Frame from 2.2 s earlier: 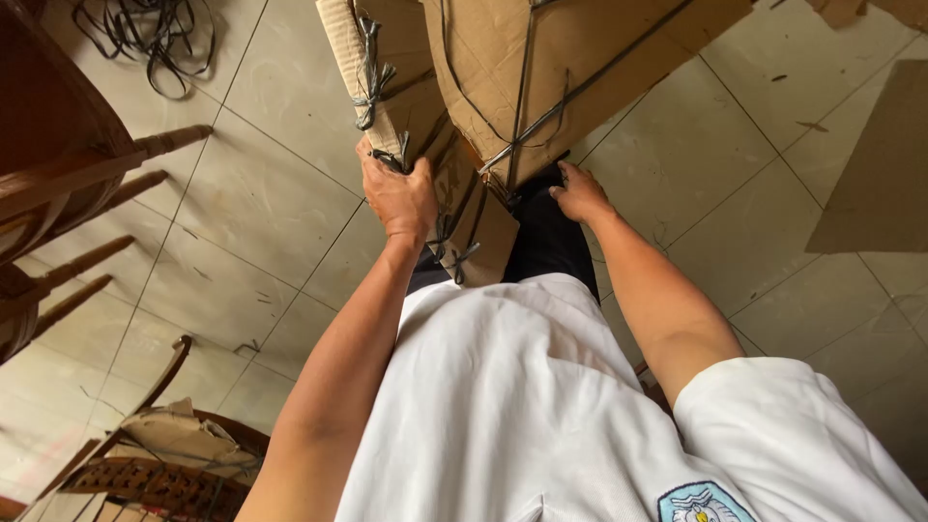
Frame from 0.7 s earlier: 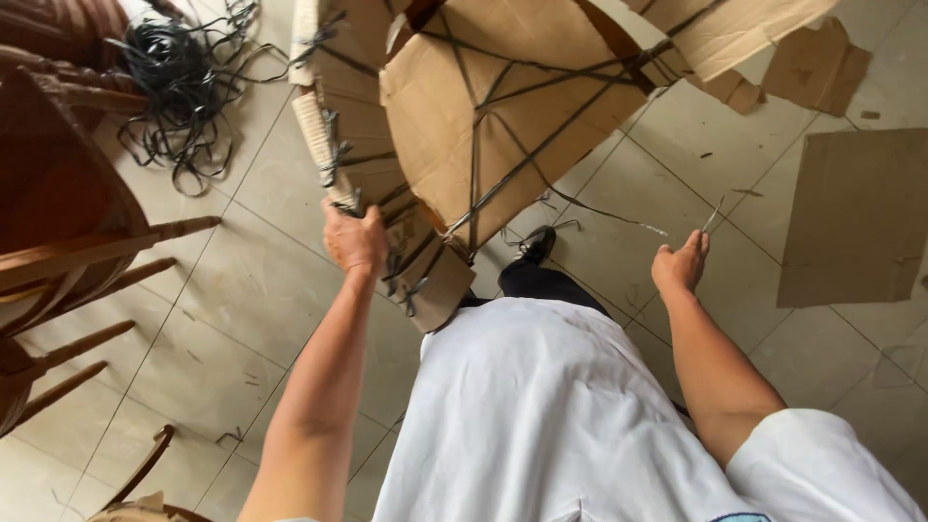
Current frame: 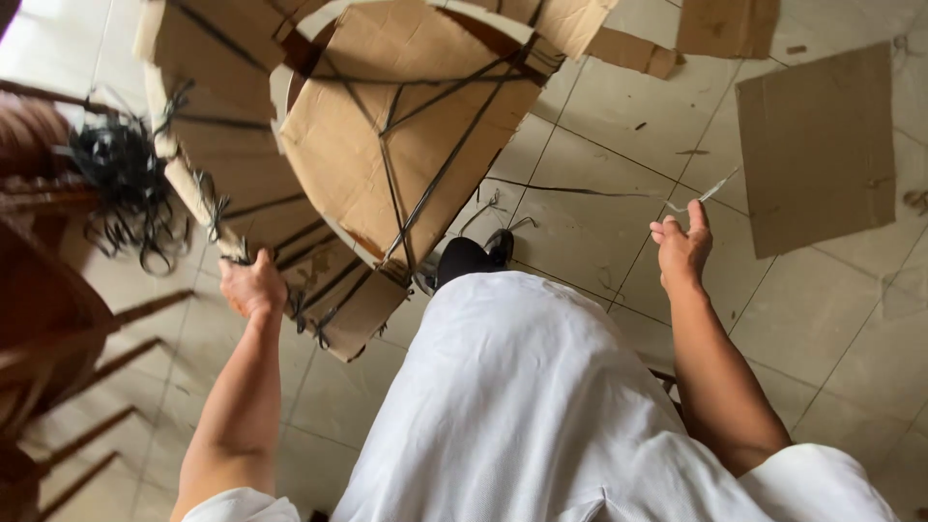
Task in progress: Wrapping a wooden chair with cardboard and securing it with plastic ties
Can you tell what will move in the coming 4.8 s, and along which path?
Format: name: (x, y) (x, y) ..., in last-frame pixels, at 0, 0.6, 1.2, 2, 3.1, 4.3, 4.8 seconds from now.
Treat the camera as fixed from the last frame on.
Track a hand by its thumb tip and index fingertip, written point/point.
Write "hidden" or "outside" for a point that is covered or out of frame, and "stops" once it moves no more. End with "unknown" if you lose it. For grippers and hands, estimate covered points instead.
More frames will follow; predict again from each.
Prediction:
black plastic tie: (609, 193) (692, 131) outside outside outside outside outside
left hand: (262, 251)/(243, 258) (264, 255)/(245, 265) (264, 250)/(236, 271) outside outside outside outside/(533, 0)
right hand: (674, 221)/(698, 206) (679, 161)/(680, 143) outside outside outside outside outside

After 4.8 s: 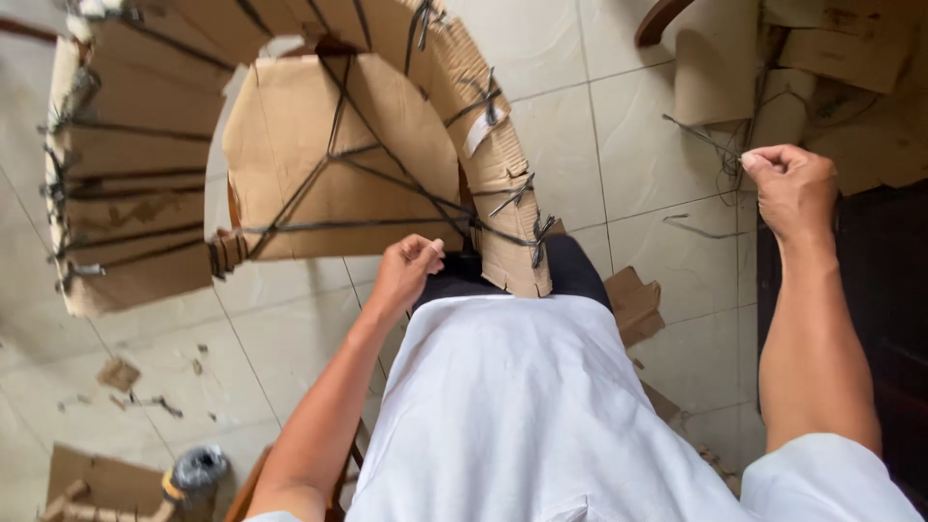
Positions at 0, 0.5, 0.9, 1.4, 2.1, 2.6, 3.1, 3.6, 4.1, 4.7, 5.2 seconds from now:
black plastic tie: (713, 145) (559, 142) (508, 151) (453, 162) (432, 156) (529, 131) (524, 126) (528, 125) (514, 131) (504, 145) (513, 147)
left hand: (437, 246)/(439, 258) (431, 263)/(434, 266) (462, 199)/(460, 199) (460, 152)/(471, 153) (360, 183)/(368, 178) (507, 134)/(505, 129) (527, 132)/(530, 133) (516, 130)/(522, 129) (517, 135)/(521, 139) (486, 122)/(499, 146) (503, 152)/(502, 145)
right hand: (750, 162)/(749, 163) (575, 140)/(575, 137) (540, 161)/(538, 162) (537, 180)/(537, 181) (554, 117)/(556, 124) (555, 126)/(555, 132) (526, 130)/(527, 134) (540, 116)/(541, 118) (526, 148)/(499, 114) (513, 149)/(509, 149) (522, 153)/(522, 158)

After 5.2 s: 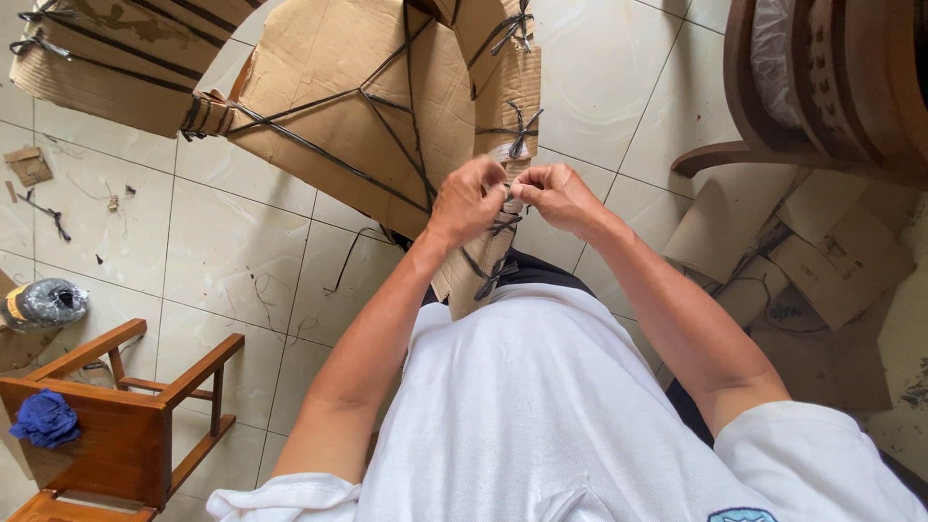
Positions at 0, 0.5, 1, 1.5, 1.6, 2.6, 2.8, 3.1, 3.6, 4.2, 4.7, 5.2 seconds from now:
black plastic tie: (510, 186) (515, 178) (531, 178) (533, 174) (530, 165) (522, 166) stops
left hand: (500, 185)/(502, 178) (500, 186)/(492, 195) (510, 176)/(511, 185) (531, 183)/(535, 177) (527, 179)/(532, 175) (522, 169)/(524, 174) (520, 169)/(523, 173) (518, 166)/(515, 162) (514, 181)/(507, 142) (515, 176)/(520, 145) (516, 174)/(514, 169) (519, 170)/(511, 182)
right hand: (516, 196)/(513, 200) (533, 178)/(530, 174) (572, 180)/(573, 186) (544, 171)/(547, 179) (542, 150)/(538, 163) (523, 182)/(521, 170) (522, 178)/(522, 173) (521, 180)/(524, 177) (522, 172)/(516, 167) (524, 175)/(518, 172) stops

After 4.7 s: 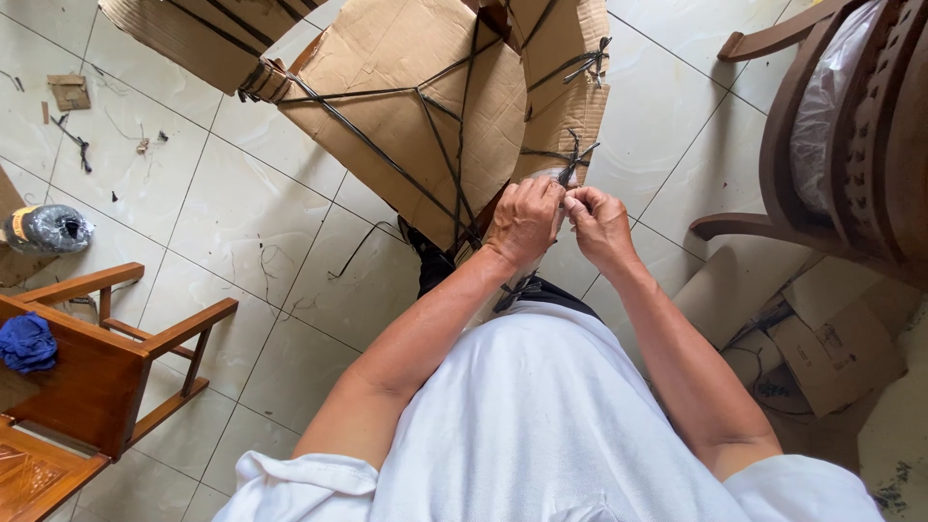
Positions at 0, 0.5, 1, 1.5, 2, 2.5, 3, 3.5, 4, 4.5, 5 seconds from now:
cardboard-wrapped wooden armchair: (418, 88) (418, 88) (418, 88) (418, 88) (418, 88) (418, 88) (418, 97) (427, 144) (421, 116) (417, 115) (380, 116)
left hand: (560, 199)/(560, 194) (563, 195)/(553, 206) (558, 198)/(552, 208) (557, 197)/(550, 203) (541, 209)/(540, 202) (428, 255)/(425, 250) (378, 414)/(434, 385) outside (112, 507)/(143, 472) (290, 393)/(288, 392) (155, 365)/(152, 392)
right hand: (569, 201)/(562, 204) (568, 200)/(563, 201) (567, 199)/(562, 198) (562, 198)/(563, 198) (583, 200)/(585, 207) (582, 219)/(579, 212) (544, 239)/(548, 239) (541, 236)/(538, 236) (544, 233)/(542, 237) (542, 236)/(539, 233) (435, 248)/(435, 244)

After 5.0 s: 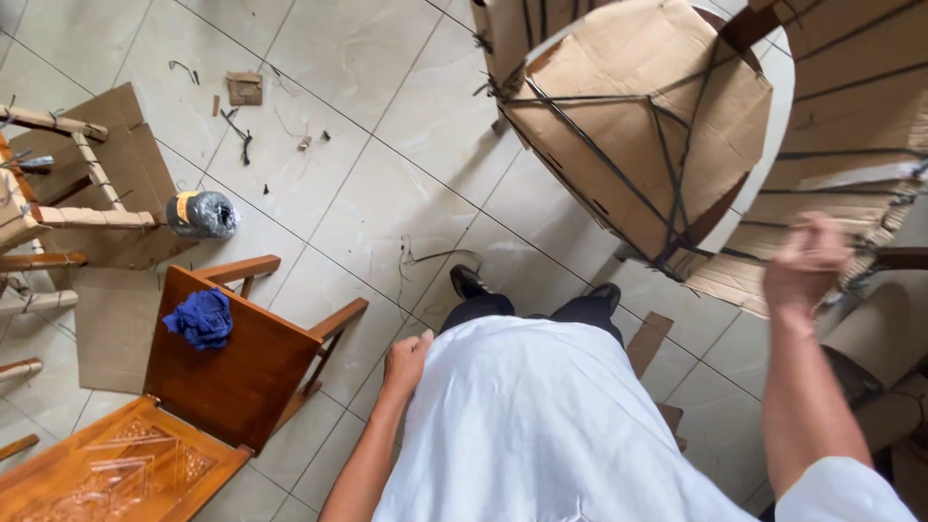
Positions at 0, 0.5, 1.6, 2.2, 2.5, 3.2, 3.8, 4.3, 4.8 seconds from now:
cardboard-wrapped wooden armchair: (660, 109) (630, 93) stops
left hand: (428, 335)/(418, 363) (381, 329)/(392, 332) (268, 147)/(272, 157) (292, 131)/(288, 141) (329, 125)/(323, 133) (363, 99)/(360, 92) (338, 115)/(352, 110) (326, 185)/(368, 148) (377, 181)/(397, 159)
right hand: (812, 223)/(803, 221) (522, 246)/(529, 254) (449, 229)/(447, 238) (420, 266)/(420, 269) (419, 277)/(418, 279) (342, 270)/(341, 265) (323, 253)/(327, 253) (352, 244)/(368, 258) (415, 253)/(416, 255)

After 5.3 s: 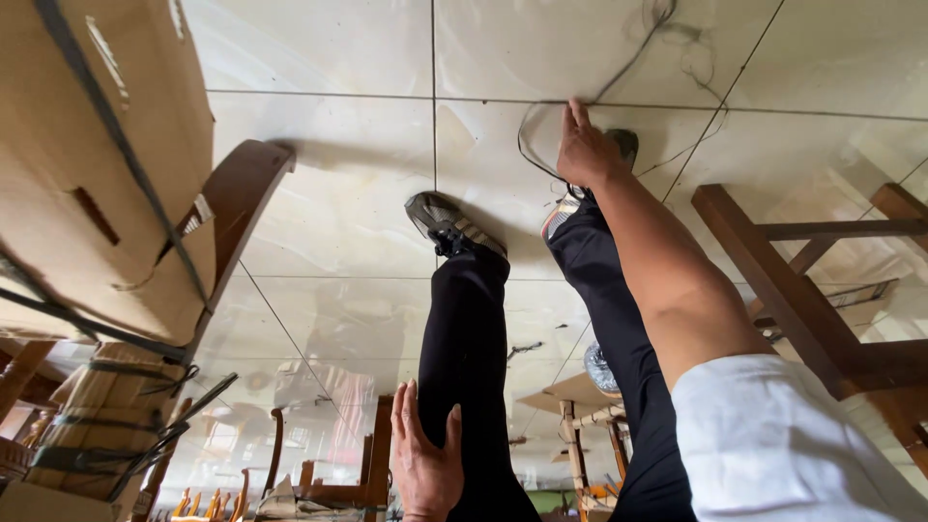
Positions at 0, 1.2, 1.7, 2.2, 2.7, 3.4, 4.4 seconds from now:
black plastic tie: (580, 104) hidden hidden hidden outside outside outside
left hand: (456, 414)/(407, 384) outside outside outside outside outside outside
right hand: (570, 146)/(574, 106) outside unknown

